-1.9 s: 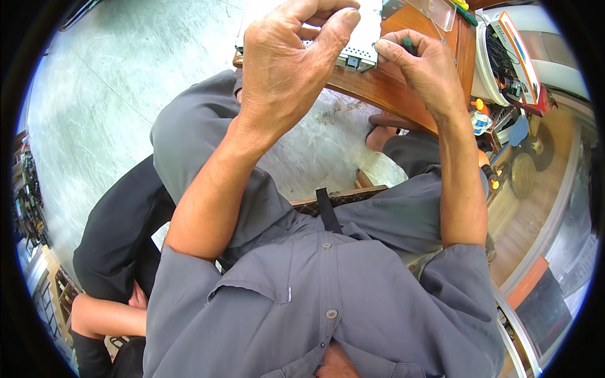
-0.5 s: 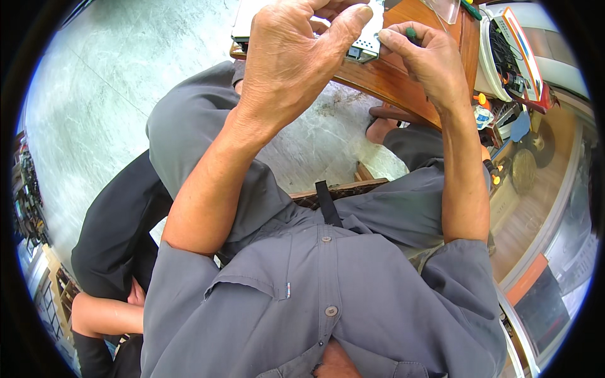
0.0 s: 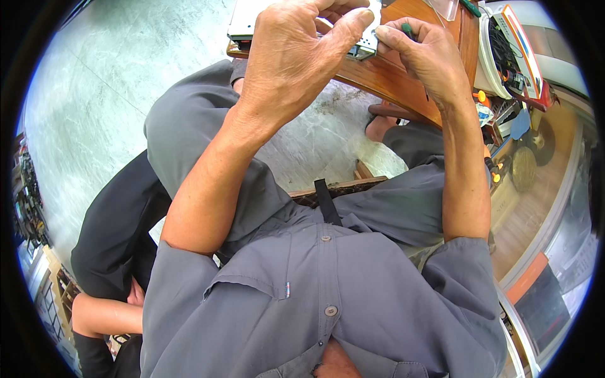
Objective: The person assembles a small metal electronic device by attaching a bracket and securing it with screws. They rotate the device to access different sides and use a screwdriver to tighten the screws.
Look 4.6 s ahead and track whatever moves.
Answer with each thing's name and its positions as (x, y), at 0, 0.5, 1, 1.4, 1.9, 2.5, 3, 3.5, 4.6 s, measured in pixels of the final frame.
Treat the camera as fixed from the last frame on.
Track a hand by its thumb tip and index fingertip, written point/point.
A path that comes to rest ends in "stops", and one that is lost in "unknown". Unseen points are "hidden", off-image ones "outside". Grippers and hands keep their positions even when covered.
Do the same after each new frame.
silver metal electronic device: (248, 17) (248, 17) (265, 18) (266, 19) (266, 18) (275, 10) outside stops
black and green screwdriver: (406, 31) (404, 29) (403, 27) (408, 31) (409, 29) (407, 27) (421, 23) (416, 18) (500, 53)
left hand: (365, 13)/(362, 3) (360, 21)/(358, 11) (362, 54)/(354, 11) (366, 53)/(355, 11) (365, 53)/(358, 12) (363, 53)/(358, 14) (376, 32)/(378, 11) (373, 28)/(375, 13) (399, 50)/(415, 58)
right hand: (378, 30)/(383, 39) (377, 28)/(383, 39) (377, 28)/(383, 37) (382, 34)/(384, 42) (381, 30)/(384, 34) (376, 29)/(383, 34) (389, 13)/(388, 25) (384, 9)/(388, 32) unknown

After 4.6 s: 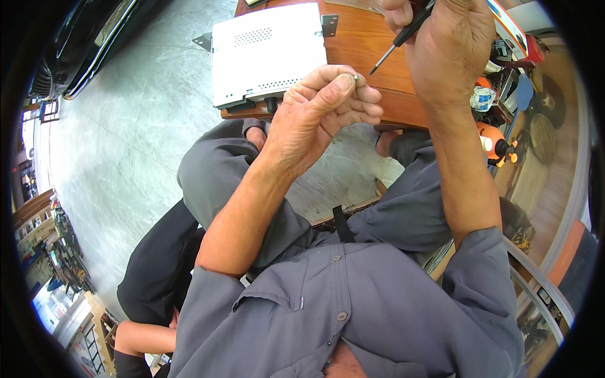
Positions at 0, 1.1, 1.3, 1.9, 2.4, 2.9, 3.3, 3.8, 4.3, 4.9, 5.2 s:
black and green screwdriver: (405, 36) (388, 39) (387, 41) (362, 29) (354, 21) (346, 25) (336, 35) (326, 53) (328, 59) stops
small silver screw: (355, 77) (354, 81) (355, 83) (321, 62) (301, 54) (312, 59) (320, 56) hidden hidden hidden hidden
left hand: (338, 77)/(358, 77) (335, 80)/(358, 82) (337, 81)/(359, 83) (305, 67)/(322, 62) (290, 60)/(303, 53) (305, 61)/(312, 58) (314, 68)/(314, 54) (319, 65)/(319, 58) (319, 65)/(320, 60) (312, 68)/(318, 60) (312, 69)/(319, 59)
right hand: outside outside outside (348, 4)/outside (350, 18)/outside (349, 2)/outside (335, 13)/outside (323, 34)/(321, 16) (323, 35)/(325, 19) stops

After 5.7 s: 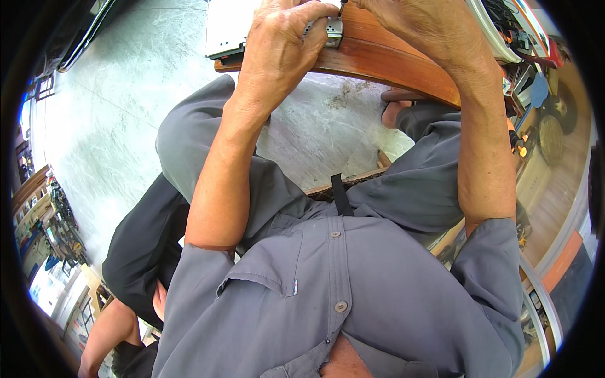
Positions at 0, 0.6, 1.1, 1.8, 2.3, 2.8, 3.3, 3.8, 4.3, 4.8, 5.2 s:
left hand: (324, 21)/(333, 11) (323, 22)/(333, 12) (323, 21)/(332, 12) (338, 14)/(338, 8) (339, 14)/(335, 12) (343, 14)/(337, 14) outside outside outside outside outside

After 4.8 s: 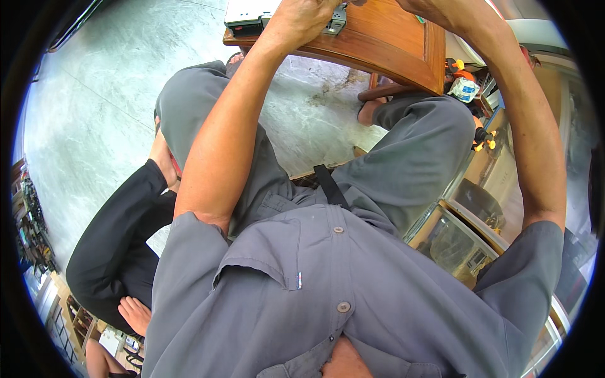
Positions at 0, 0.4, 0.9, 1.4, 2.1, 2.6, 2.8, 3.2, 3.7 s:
left hand: outside outside outside outside outside outside outside outside (343, 8)/(349, 1)

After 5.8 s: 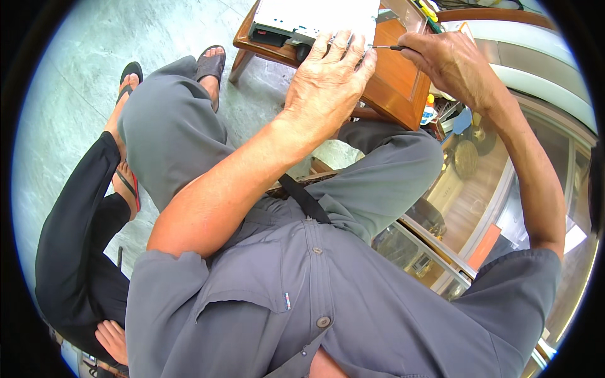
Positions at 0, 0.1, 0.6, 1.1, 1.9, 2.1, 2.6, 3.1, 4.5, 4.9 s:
silver metal electronic device: (317, 17) (317, 16) (319, 13) (319, 13) (318, 12) (318, 9) (318, 8) (319, 8) (327, 9) (327, 9)
black and green screwdriver: (401, 47) (400, 46) (402, 44) (403, 39) (404, 38) (403, 39) (400, 33) (403, 35) (411, 46) (419, 40)
left hand: (348, 78)/(371, 49) (347, 78)/(370, 49) (348, 74)/(370, 46) (351, 75)/(371, 47) (348, 72)/(371, 46) (347, 71)/(371, 46) (350, 73)/(369, 50) (353, 67)/(361, 47) outside outside
right hand: (413, 52)/(418, 49) (408, 44)/(419, 54) (413, 49)/(403, 38) (403, 29)/(412, 41) (401, 37)/(409, 38) (401, 30)/(412, 43) (397, 32)/(407, 27) (405, 36)/(416, 23) (405, 42)/(416, 41) (403, 28)/(416, 33)

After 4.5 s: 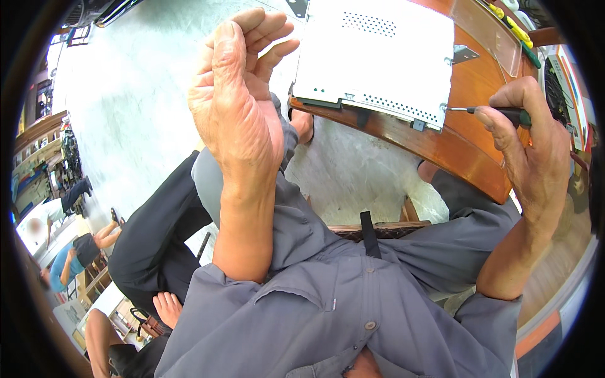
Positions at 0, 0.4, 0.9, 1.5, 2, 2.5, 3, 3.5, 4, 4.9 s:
silver metal electronic device: (374, 59) (374, 59) (374, 59) (374, 59) (362, 47) (359, 40) (352, 37) (357, 41) (357, 23) (370, 37)
black and green screwdriver: (492, 112) (503, 104) (520, 119) (528, 112) (530, 120) (519, 95) (510, 71) (487, 57) (499, 68) (544, 124)
left hand: (218, 35)/(252, 15) (324, 30)/(336, 18) (420, 73)/(418, 54) (419, 142)/(443, 68) (339, 39)/(279, 13) (324, 50)/(301, 44) outside/(273, 4) outside/(304, 10) outside outside/(362, 9)
right hand: (484, 106)/(500, 102) (479, 86)/(499, 89) (520, 108)/(524, 108) (561, 93)/(538, 86) (557, 85)/(538, 94) (522, 62)/(517, 77) (509, 69)/(504, 63) (489, 62)/(492, 52) (483, 63)/(478, 39) (382, 186)/(455, 61)

